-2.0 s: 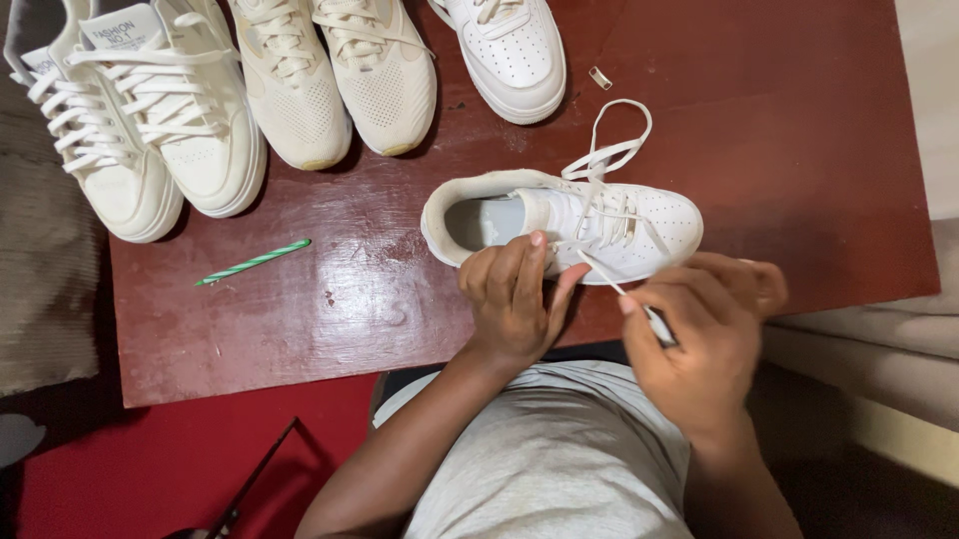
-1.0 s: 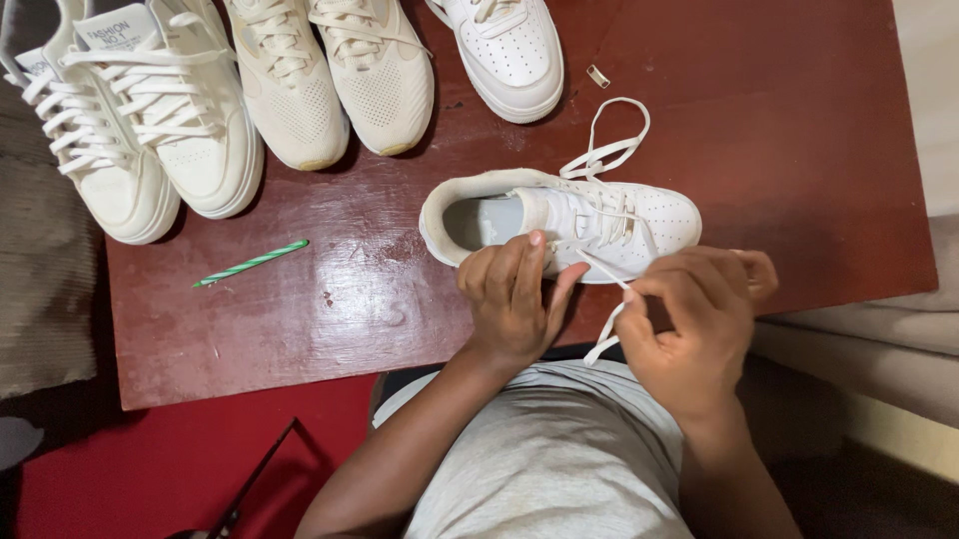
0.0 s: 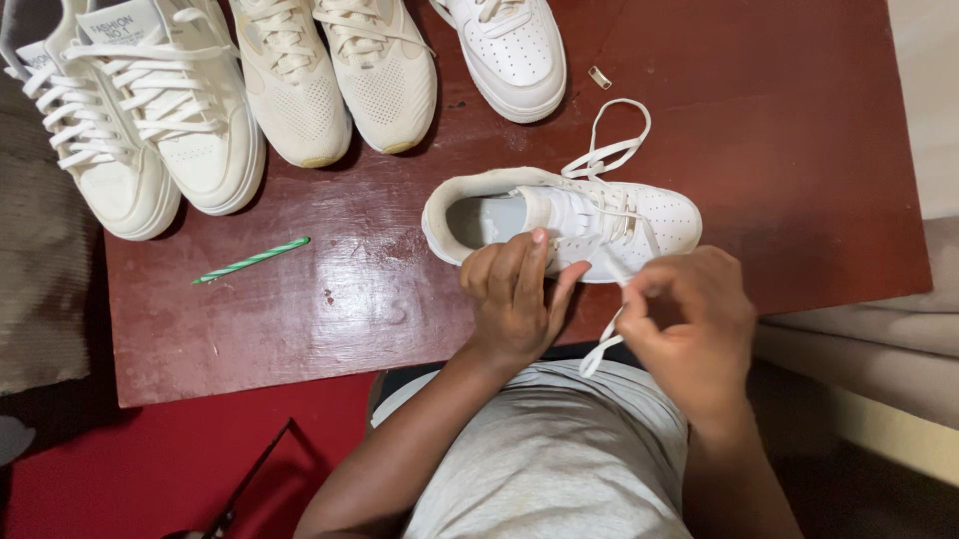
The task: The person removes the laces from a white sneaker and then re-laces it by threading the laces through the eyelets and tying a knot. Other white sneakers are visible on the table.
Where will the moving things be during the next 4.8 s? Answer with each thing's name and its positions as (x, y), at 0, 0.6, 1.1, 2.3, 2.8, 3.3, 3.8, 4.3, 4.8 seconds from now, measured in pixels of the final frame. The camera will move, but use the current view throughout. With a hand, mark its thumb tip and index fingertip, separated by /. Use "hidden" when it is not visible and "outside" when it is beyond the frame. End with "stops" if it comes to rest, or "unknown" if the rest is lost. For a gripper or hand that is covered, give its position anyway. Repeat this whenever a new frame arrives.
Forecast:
white perforated leather sneaker: (562, 225) (556, 224) (550, 214) (533, 212) (534, 211) (537, 209) (533, 205) stops
white flat shoelace: (605, 213) (602, 216) (602, 216) (602, 216) (572, 233) (564, 241) (569, 233) (562, 236) (538, 243)
left hand: (585, 268)/(542, 233) (529, 293)/(460, 261) (551, 264)/(469, 207) (490, 238)/(482, 193) (556, 250)/(554, 239) (529, 271)/(532, 252) (566, 261)/(546, 238) (547, 255)/(537, 244) (500, 282)/(500, 268)
right hand: (631, 292)/(646, 286) (625, 188)/(624, 167) (609, 227)/(606, 201) (579, 217)/(568, 179) (568, 218)/(558, 190) (565, 216)/(559, 184) (564, 218)/(553, 185) (558, 214)/(551, 184) (557, 212)/(549, 181)

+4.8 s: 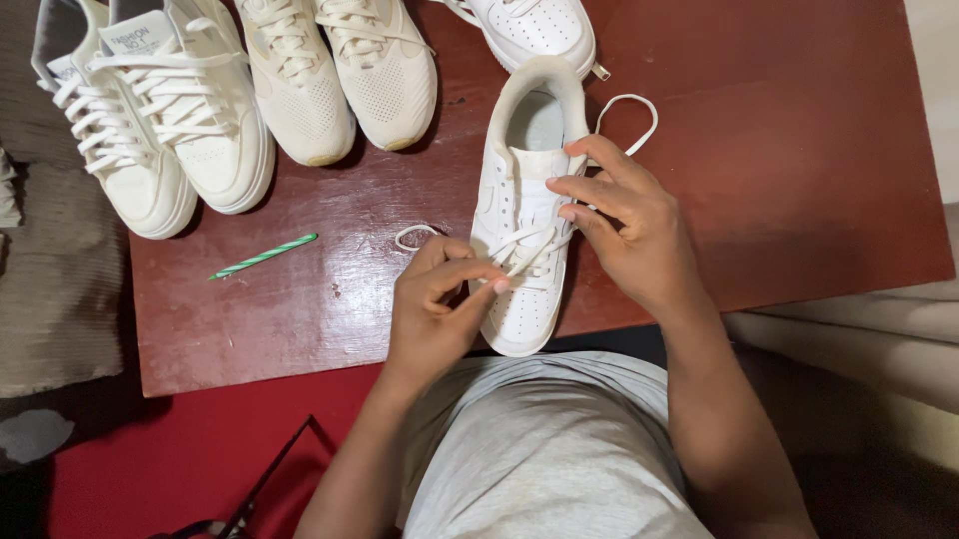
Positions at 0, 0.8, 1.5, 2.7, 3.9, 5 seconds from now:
white flat shoelace: (536, 247) (557, 240) (536, 251) (530, 253) (565, 232) (545, 247)
left hand: (505, 283)/(504, 269) (562, 259)/(548, 252) (530, 301)/(508, 279) (487, 302)/(480, 303) (563, 243)/(547, 251) (533, 269)/(509, 248)
right hand: (562, 212)/(553, 182) (565, 215)/(556, 186) (565, 214)/(558, 184) (569, 216)/(560, 189) (563, 198)/(567, 161) (562, 196)/(568, 157)

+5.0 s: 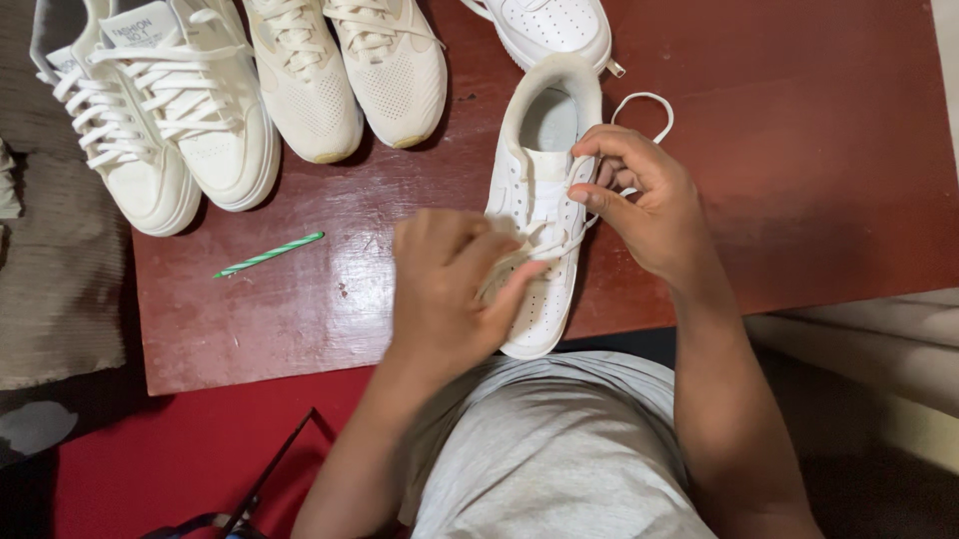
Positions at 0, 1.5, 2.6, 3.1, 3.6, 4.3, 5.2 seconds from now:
white flat shoelace: (551, 247) (556, 246) (539, 263) (569, 247) (583, 236) (573, 281) (590, 224)
left hand: (539, 270)/(515, 248) (584, 266)/(547, 246) (515, 307)/(486, 311) (592, 261)/(551, 252) (571, 253)/(560, 255) (561, 323)/(548, 327) (567, 193)/(564, 183)
right hand: (569, 195)/(575, 156) (569, 199)/(575, 159) (566, 196)/(575, 159) (563, 200)/(572, 160) (564, 197)/(575, 157) (558, 197)/(570, 156) (476, 364)/(572, 243)

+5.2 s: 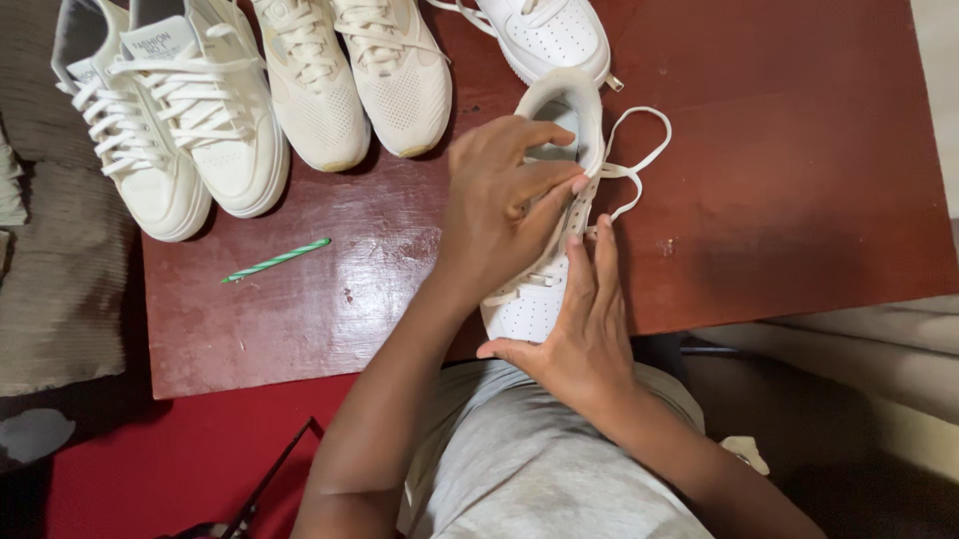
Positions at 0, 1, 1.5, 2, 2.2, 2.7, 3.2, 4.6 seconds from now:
white perforated leather sneaker: (545, 214) (562, 189) (560, 195) (556, 195) (556, 194) (550, 190) (552, 203) (551, 213)
white flat shoelace: (596, 217) (625, 190) (640, 206) (631, 148) (628, 130) (620, 163) (619, 172) (605, 191)
left hand: (575, 187)/(572, 177) (554, 147)/(549, 142) (538, 188)/(539, 152) (557, 224)/(549, 167) (560, 228)/(550, 171) (558, 242)/(552, 203) (579, 255)/(554, 235) (578, 250)/(551, 245)
right hand: (481, 357)/(578, 236) (559, 268)/(601, 230) (720, 178)/(725, 152) unknown

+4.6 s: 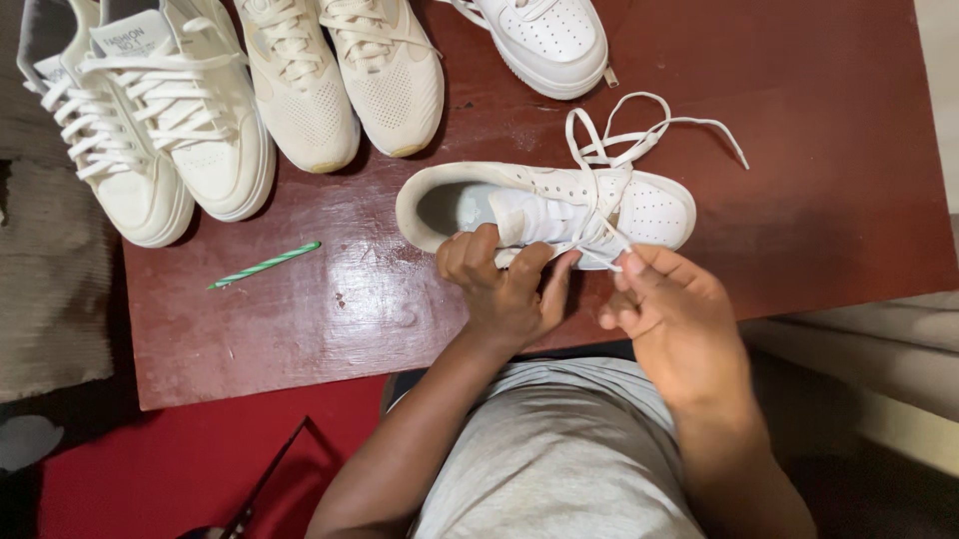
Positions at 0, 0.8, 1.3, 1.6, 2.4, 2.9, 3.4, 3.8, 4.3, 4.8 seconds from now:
right hand: (635, 260)/(617, 261) (591, 275)/(591, 265) (683, 276)/(663, 268) (702, 238)/(692, 234) (588, 271)/(591, 259) (683, 272)/(696, 276) (590, 283)/(623, 251) (587, 271)/(590, 259) (689, 260)/(705, 262) (623, 264)/(649, 243)

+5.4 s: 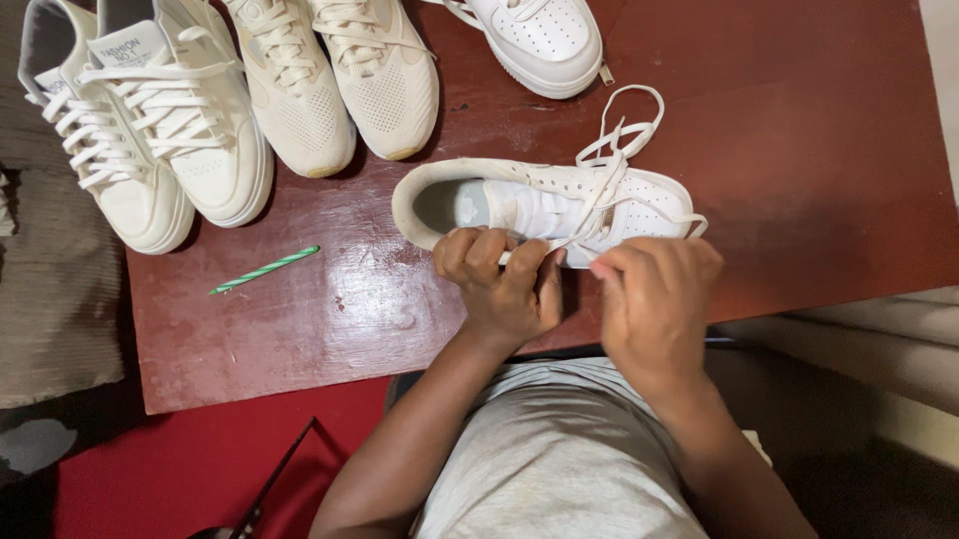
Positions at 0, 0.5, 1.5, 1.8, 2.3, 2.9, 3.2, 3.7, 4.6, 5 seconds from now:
white flat shoelace: (611, 192) (617, 199) (611, 192) (611, 202) (615, 208) (607, 203) (609, 206) (619, 196) (644, 260) (654, 180)
left hand: (560, 250)/(545, 249) (560, 251)/(546, 249) (559, 253)/(546, 248) (559, 251)/(547, 249) (560, 250)/(546, 250) (556, 251)/(545, 248) (560, 250)/(546, 247) (556, 254)/(544, 249) (553, 229)/(536, 189) (542, 213)/(553, 190)
right hand: (595, 267)/(605, 260) (693, 261)/(719, 267) (585, 261)/(584, 253) (615, 273)/(620, 276) (663, 259)/(685, 248) (572, 255)/(587, 255) (591, 289)/(598, 284) (625, 233)/(652, 202) (668, 299)/(651, 300) (720, 132)/(717, 126)

